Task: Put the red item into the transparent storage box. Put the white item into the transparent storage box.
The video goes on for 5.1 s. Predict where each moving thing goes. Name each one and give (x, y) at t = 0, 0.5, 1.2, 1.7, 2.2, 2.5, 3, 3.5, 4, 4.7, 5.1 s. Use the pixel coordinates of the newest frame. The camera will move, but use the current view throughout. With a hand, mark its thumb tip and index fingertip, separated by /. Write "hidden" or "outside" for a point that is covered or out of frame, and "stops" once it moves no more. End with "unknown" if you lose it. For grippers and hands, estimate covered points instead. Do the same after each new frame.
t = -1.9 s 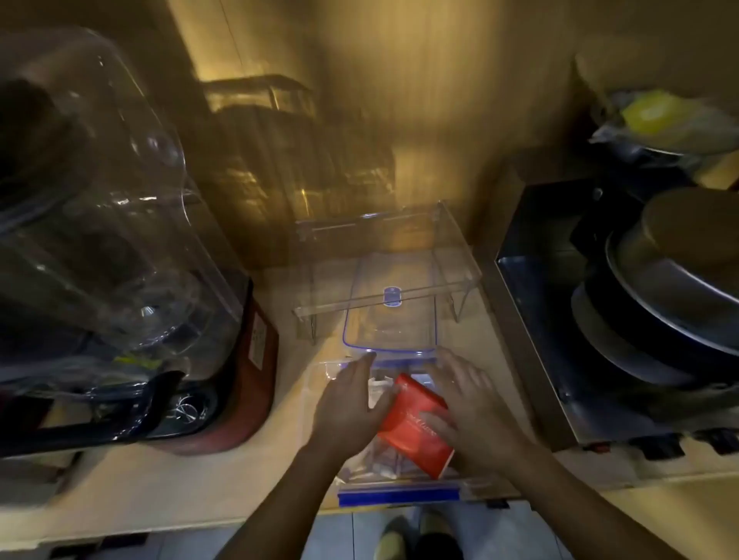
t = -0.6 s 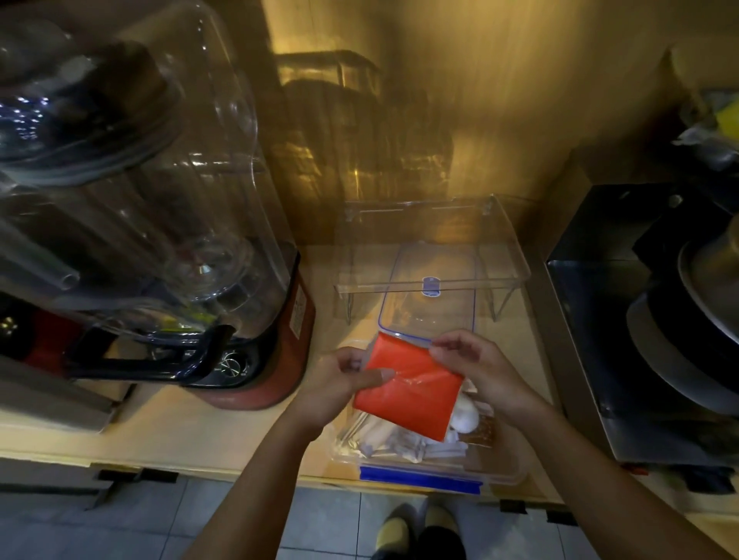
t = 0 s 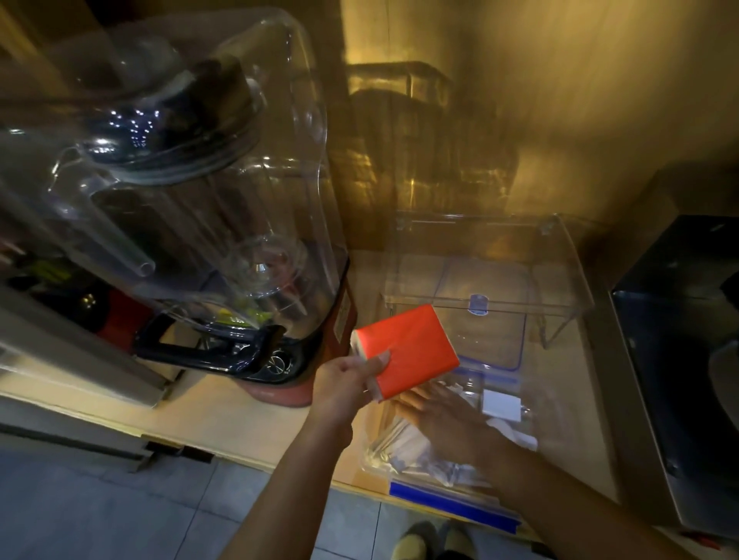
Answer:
red tissue pack: (405, 350) (399, 355) (426, 376) (443, 396) (455, 395) (461, 402) (438, 404) (423, 404) stops
crumpled white paper slip: hidden hidden hidden hidden hidden hidden hidden hidden (480, 447) (470, 448) (491, 398)
bunch of white wrapped straws: (430, 455) (436, 460) (451, 463) (454, 470) stops
left hand: (388, 356)/(379, 361) (387, 366)/(368, 350) (410, 391)/(394, 365) (424, 405)/(414, 384) (426, 408)/(421, 388) (425, 404)/(427, 392) (426, 430)/(427, 421) (414, 428)/(424, 389) (417, 432)/(437, 396) stops
right hand: (423, 420)/(390, 394) (444, 429)/(420, 411) (450, 436)/(442, 402) (466, 456)/(478, 461) (483, 415)/(492, 395) (472, 420)/(495, 360) (458, 413)/(473, 412) (454, 423)/(447, 415) (496, 457)/(482, 436) (485, 442)/(488, 451) (502, 423)/(499, 416)

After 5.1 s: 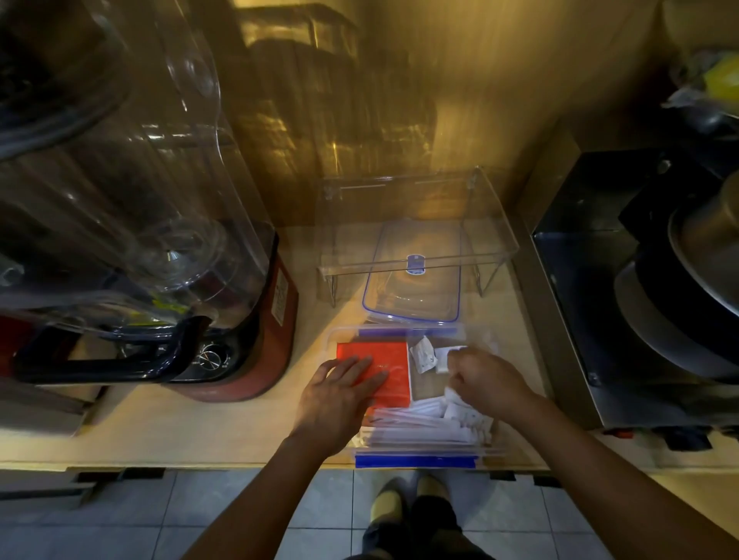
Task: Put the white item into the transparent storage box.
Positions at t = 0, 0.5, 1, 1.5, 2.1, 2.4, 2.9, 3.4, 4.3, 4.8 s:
bunch of white wrapped straws: (416, 428) (416, 428) (437, 429) (438, 427) (432, 428) (429, 428) (433, 428) (428, 428) (420, 429) (420, 430)
left hand: (377, 395)/(386, 362) (377, 395)/(386, 364) (434, 429)/(441, 410) (432, 422)/(424, 420) (428, 420)/(419, 410) (427, 424)/(412, 416) (430, 417)/(420, 425) (427, 427)/(415, 412) (417, 424)/(402, 409) (411, 418)/(394, 409)
right hand: (451, 372)/(448, 366) (442, 377)/(441, 383) (458, 417)/(436, 385) (431, 376)/(423, 335) (435, 409)/(427, 419) (447, 412)/(440, 407) (440, 406)/(424, 394) (445, 425)/(443, 424) (450, 422)/(440, 421) (443, 414)/(439, 423)

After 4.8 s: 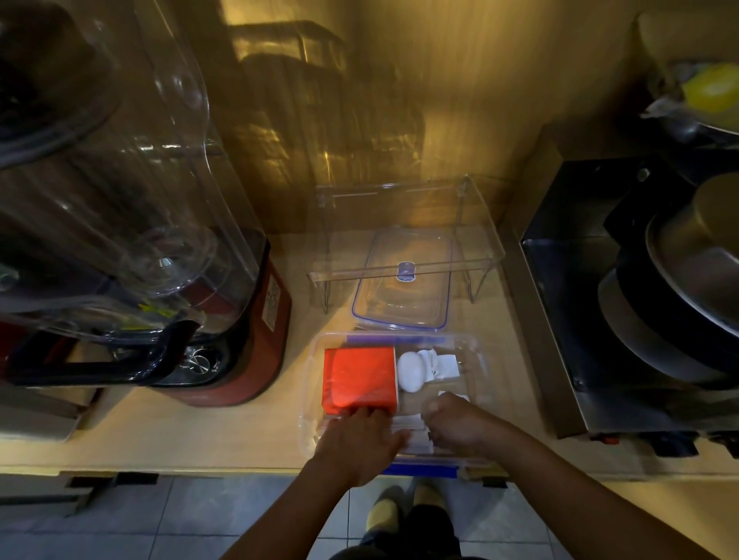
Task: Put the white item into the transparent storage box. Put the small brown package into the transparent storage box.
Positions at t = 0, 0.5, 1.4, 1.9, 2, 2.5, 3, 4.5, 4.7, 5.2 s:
white egg-shaped item: (411, 372) (411, 372) (409, 375) (416, 398) (414, 392) stops
small brown package: hidden hidden hidden hidden (450, 426) (450, 426) (450, 426) (450, 426) (461, 429) (464, 437)
crumpled white paper slip: (430, 363) (430, 363) (430, 363) (430, 363) (417, 363) (416, 358) (395, 352) (438, 393) hidden hidden
bunch of white wrapped straws: (409, 435) (410, 437) (342, 417) stops
left hand: (398, 423)/(383, 414) (394, 420)/(389, 414) (379, 401)/(382, 365) (379, 398)/(380, 365) (378, 400)/(379, 365) (380, 397)/(381, 371) (404, 369)/(412, 371) (430, 393)/(438, 396) (456, 413)/(453, 418) (453, 437)/(456, 429)
right hand: (432, 420)/(426, 429) (426, 431)/(418, 436) (397, 374)/(411, 363) (416, 389)/(423, 392) (424, 371)/(429, 369) (418, 366)/(418, 371) (405, 343)/(410, 360) (445, 402)/(449, 411) (451, 405)/(444, 394) (445, 405)/(437, 388)

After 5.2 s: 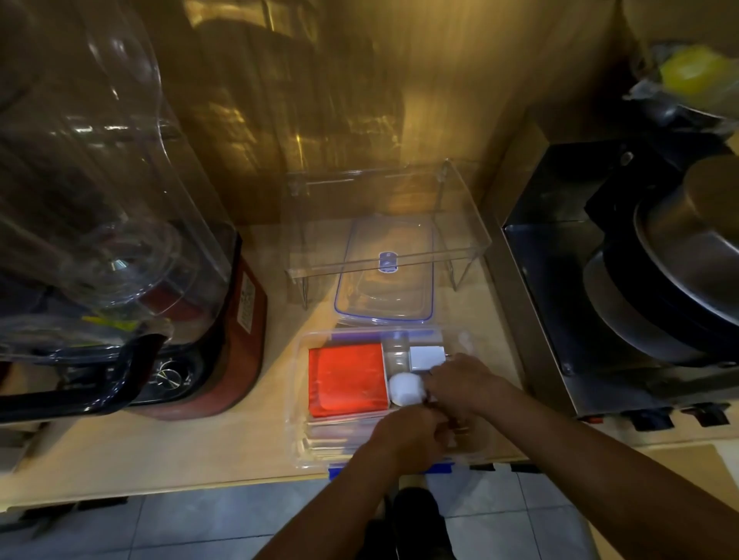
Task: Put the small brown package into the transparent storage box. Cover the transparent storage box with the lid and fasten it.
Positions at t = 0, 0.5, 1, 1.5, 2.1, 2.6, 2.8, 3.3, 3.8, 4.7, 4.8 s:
clear lid with blue rim: (388, 264) (388, 264) (388, 264) (388, 264) (388, 264) (388, 264) (388, 264) (388, 264) (388, 264) (394, 250) (394, 250)
small brown package: (457, 430) (447, 430) (439, 430) stops
white square charger: (427, 357) (427, 357) (424, 359) (415, 358) (397, 358) stops
left hand: (446, 430)/(447, 421) (452, 434)/(450, 435) (402, 412)/(420, 390) (410, 438)/(413, 406) (422, 403)/(417, 377) (376, 405)/(382, 358) (378, 405)/(383, 359) (352, 322)/(351, 318) (352, 308)/(330, 298) (351, 281)/(355, 287) (352, 282)/(359, 288)
right hand: (435, 397)/(425, 380) (437, 411)/(430, 391) (432, 370)/(434, 356) (426, 363)/(420, 364) (402, 376)/(406, 381) (404, 383)/(408, 383) (401, 381)/(409, 381) (430, 319)/(427, 329) (427, 306)/(432, 307) (433, 276)/(431, 282) (438, 276)/(438, 280)

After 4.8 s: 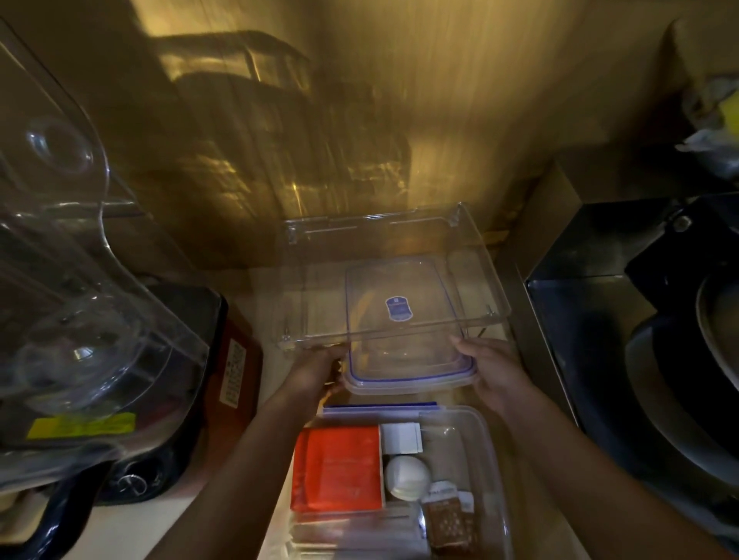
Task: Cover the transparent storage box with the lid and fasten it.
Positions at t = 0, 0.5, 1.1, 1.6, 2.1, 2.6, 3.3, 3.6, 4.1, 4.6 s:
red tissue pack: (338, 468) (338, 468) (338, 468) (338, 468) (338, 468) (352, 424) (353, 429) (349, 440) stops
transparent storage box with blue latches: (393, 486) (393, 486) (393, 486) (393, 486) (391, 498) (401, 446) (399, 456) (400, 465) stops
clear lid with blue rim: (400, 312) (411, 372) (402, 428) (391, 468) (387, 465) (399, 402) (397, 422) (397, 428) (399, 444) (403, 442)
white egg-shaped item: (408, 478) (408, 478) (408, 478) (408, 478) (408, 478) (418, 435) (421, 447) (420, 458) stops
small brown package: (447, 522) (447, 522) (447, 522) (449, 508) (452, 494) (454, 480) stops
white square charger: (401, 439) (401, 439) (401, 439) (401, 439) (401, 439) (414, 398) (414, 400) (412, 407) stops
bunch of white wrapped straws: (360, 533) (360, 533) (360, 533) (360, 533) (360, 533) (364, 495) (368, 512) (382, 549) stops
left hand: (352, 346)/(360, 354) (333, 350)/(340, 352) (276, 429)/(279, 460) (291, 489)/(264, 510) (290, 486)/(288, 458) (310, 415)/(311, 409) (309, 447)/(312, 424) (332, 425)/(300, 377) (375, 459)/(357, 403) (376, 455)/(359, 401)
right hand: (450, 340)/(450, 346) (485, 384)/(481, 380) (485, 402)/(480, 375) (450, 418)/(467, 382) (458, 455)/(472, 410) (456, 392)/(467, 372) (466, 417)/(487, 391) (457, 411)/(478, 365) (446, 419)/(461, 377) (424, 365)/(438, 374)

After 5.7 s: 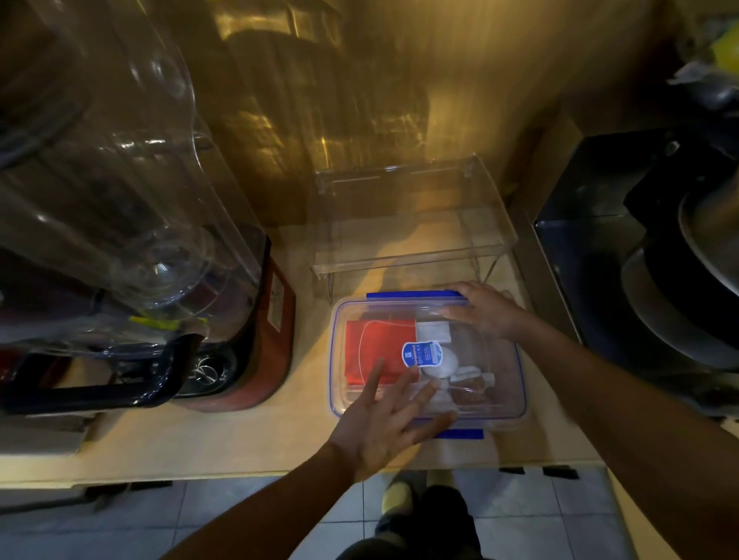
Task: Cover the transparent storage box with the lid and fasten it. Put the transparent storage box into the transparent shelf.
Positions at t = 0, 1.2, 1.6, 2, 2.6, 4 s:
red tissue pack: (381, 351) (381, 351) (381, 351) (381, 351) (378, 352) (364, 178)
transparent storage box with blue latches: (425, 372) (425, 372) (425, 372) (425, 372) (422, 367) (407, 187)
clear lid with blue rim: (424, 354) (423, 354) (422, 353) (423, 352) (417, 351) (401, 165)
white egg-shaped item: (440, 363) (440, 363) (440, 363) (440, 363) (439, 361) (423, 185)
white square charger: (433, 331) (433, 331) (433, 331) (433, 331) (429, 331) (417, 167)
left hand: (391, 445)/(445, 398) (443, 429)/(470, 381) (443, 420)/(473, 386) (420, 347)/(419, 309) (343, 340)/(338, 362) (325, 180)/(321, 173)
right hand: (437, 307)/(442, 288) (401, 301)/(404, 285) (402, 301)/(404, 294) (459, 304)/(462, 284) (491, 319)/(487, 324) (469, 129)/(459, 160)

